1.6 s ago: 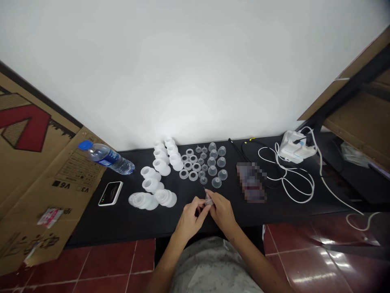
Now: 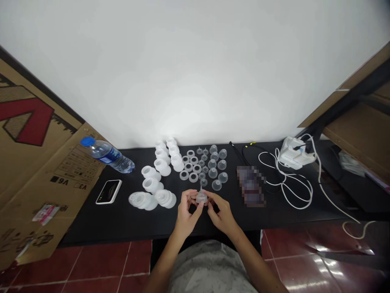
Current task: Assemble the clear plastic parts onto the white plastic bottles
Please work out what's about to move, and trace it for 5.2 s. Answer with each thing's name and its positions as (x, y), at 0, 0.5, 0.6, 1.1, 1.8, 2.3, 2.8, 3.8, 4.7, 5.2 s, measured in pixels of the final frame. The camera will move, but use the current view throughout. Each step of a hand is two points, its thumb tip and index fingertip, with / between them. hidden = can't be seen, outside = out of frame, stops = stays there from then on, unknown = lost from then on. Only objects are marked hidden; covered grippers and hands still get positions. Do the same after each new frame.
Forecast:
clear screw ring with nipple: (202, 197) (199, 196) (199, 195) (196, 193) (197, 191) (198, 192) (201, 195) (196, 204) (196, 204) (195, 212)
white plastic bottle: (177, 163) (177, 163) (177, 163) (178, 161) (216, 196) (218, 198) (217, 196) (213, 206) (214, 207) (212, 222)
left hand: (202, 202)/(196, 193) (202, 199)/(198, 192) (201, 198)/(198, 192) (193, 196)/(196, 185) (196, 195)/(193, 189) (198, 197)/(193, 188) (200, 199)/(197, 191) (195, 196)/(190, 212) (197, 195)/(194, 211) (199, 195)/(190, 217)
right hand: (209, 204)/(202, 192) (198, 179)/(191, 174) (188, 170)/(185, 165) (177, 163)/(181, 158) (214, 201)/(215, 185) (224, 192)/(222, 191) (220, 196)/(219, 190) (213, 212)/(214, 202) (215, 213)/(217, 202) (213, 230)/(211, 227)

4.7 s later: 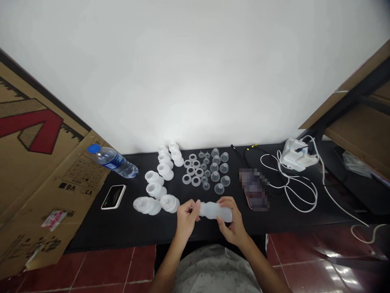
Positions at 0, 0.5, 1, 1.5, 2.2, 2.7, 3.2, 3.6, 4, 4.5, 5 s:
clear screw ring with nipple: (199, 208) (199, 216) (205, 201) (201, 195) (199, 193) (208, 198) (208, 197) (211, 199) (211, 198) (212, 200) (217, 198)
white plastic bottle: (217, 212) (216, 227) (222, 206) (211, 207) (204, 212) (206, 221) (207, 215) (206, 220) (207, 217) (207, 220) (209, 211)
left hand: (200, 200)/(197, 216) (202, 199)/(194, 222) (206, 206)/(203, 195) (206, 196)/(209, 192) (199, 195)/(206, 191) (198, 198)/(209, 193) (203, 197)/(203, 189) (199, 194)/(214, 196) (206, 192)/(209, 191) (206, 196)/(207, 194) (218, 211)/(215, 216)
right hand: (219, 217)/(220, 206) (217, 235)/(215, 232) (224, 204)/(223, 201) (207, 217)/(210, 213) (209, 210)/(209, 228) (213, 199)/(206, 198) (211, 201)/(211, 195) (215, 203)/(207, 198) (214, 202)/(210, 199) (214, 204)/(208, 199) (219, 202)/(214, 194)

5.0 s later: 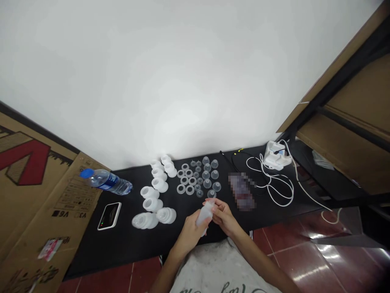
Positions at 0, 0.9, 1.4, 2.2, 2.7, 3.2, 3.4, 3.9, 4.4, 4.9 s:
clear screw ring with nipple: (210, 205) (201, 200) (202, 201) (205, 205) (207, 203) stops
white plastic bottle: (204, 218) (197, 217) (192, 214) (195, 214) (199, 214) (200, 214) (201, 213) (203, 216) (202, 214) (200, 213)
clear dome cap: (211, 194) (209, 198) (213, 196) (210, 201) (211, 199) (211, 200) (212, 200) (214, 201) (216, 202) (212, 202)
left hand: (211, 217)/(210, 221) (199, 216)/(196, 202) (197, 215)/(192, 207) (200, 215)/(197, 206) (203, 214)/(201, 204) (204, 214)/(201, 204) (205, 214)/(202, 204) (205, 218)/(204, 208) (206, 215)/(205, 206) (204, 214)/(202, 204)
right hand: (212, 209)/(207, 202) (210, 201)/(211, 196) (218, 195)/(217, 189) (216, 197)/(214, 196) (216, 197)/(215, 197) (216, 197)/(215, 200) (217, 196)/(216, 199) (218, 196)/(219, 202) (220, 200)/(218, 197) (213, 196)/(219, 203)

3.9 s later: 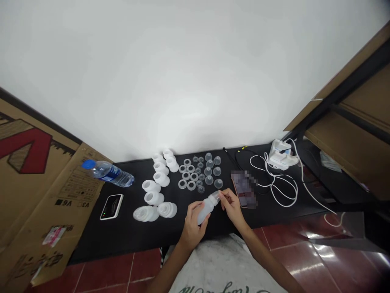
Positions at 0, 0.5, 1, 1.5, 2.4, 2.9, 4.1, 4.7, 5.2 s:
clear screw ring with nipple: (211, 201) (214, 201) (212, 199) (209, 187) (183, 203) (177, 206) stops
white plastic bottle: (204, 212) (203, 209) (201, 208) (202, 199) (185, 205) (179, 207) stops
clear dome cap: (215, 198) (217, 199) (213, 198) (211, 185) (179, 203) (176, 206) stops
white plastic bottle: (154, 198) (154, 198) (154, 198) (154, 198) (154, 198) (154, 198) (170, 191) stops
clear screw ring: (191, 186) (191, 186) (191, 186) (191, 186) (191, 186) (191, 186) (193, 189) (196, 198) (196, 197)
left hand: (205, 214)/(205, 204) (207, 210)/(206, 201) (204, 210)/(203, 200) (201, 209)/(200, 195) (201, 234)/(194, 245) (142, 199)/(145, 198) (169, 191)/(170, 193) (178, 204)/(181, 208) (200, 210)/(202, 196)
right hand: (220, 193)/(221, 198) (222, 197)/(219, 193) (215, 193)/(220, 199) (199, 202)/(202, 200) (181, 211)/(180, 201) (184, 217)/(181, 202) (198, 202)/(193, 190) (205, 195)/(204, 191) (209, 194)/(206, 190)

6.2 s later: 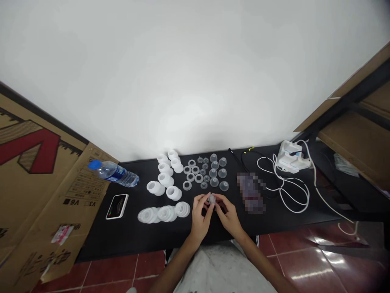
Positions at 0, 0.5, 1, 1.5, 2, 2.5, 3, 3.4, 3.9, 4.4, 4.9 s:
left hand: (211, 204)/(211, 194) (209, 201)/(210, 197) (211, 201)/(212, 198) (211, 203)/(213, 203) (210, 202)/(213, 202) (210, 201)/(211, 204) stops

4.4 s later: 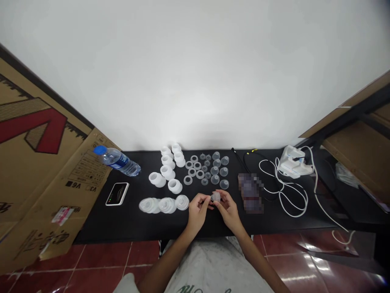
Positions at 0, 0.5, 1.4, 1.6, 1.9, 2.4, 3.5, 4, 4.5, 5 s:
white plastic bottle: (175, 186) (175, 186) (175, 186) (175, 186) (175, 186) (175, 186) (175, 186) (177, 186) (222, 188) (209, 212)
clear screw ring: (216, 196) (215, 198) (214, 197) (215, 196) (215, 197) (217, 197) (208, 206) (208, 209) (207, 197) (207, 196)
clear silicone nipple: (214, 197) (213, 198) (214, 197) (215, 197) (215, 197) (216, 197) (209, 201) (208, 207) (205, 197) (207, 192)
left hand: (209, 198)/(210, 200) (209, 197)/(209, 200) (214, 202)/(213, 194) (214, 202)/(213, 194) (215, 202)/(213, 195) (215, 203)/(214, 196) (206, 197)/(213, 203) (205, 203)/(211, 204) (209, 198)/(211, 192) (205, 197)/(208, 189)
right hand: (215, 201)/(216, 192) (214, 203)/(216, 194) (216, 199)/(213, 199) (217, 200)/(219, 195) (217, 200)/(219, 191) (219, 200)/(218, 190) (213, 191)/(210, 188) (183, 186)/(173, 185) (230, 178)/(231, 173) (212, 200)/(213, 191)

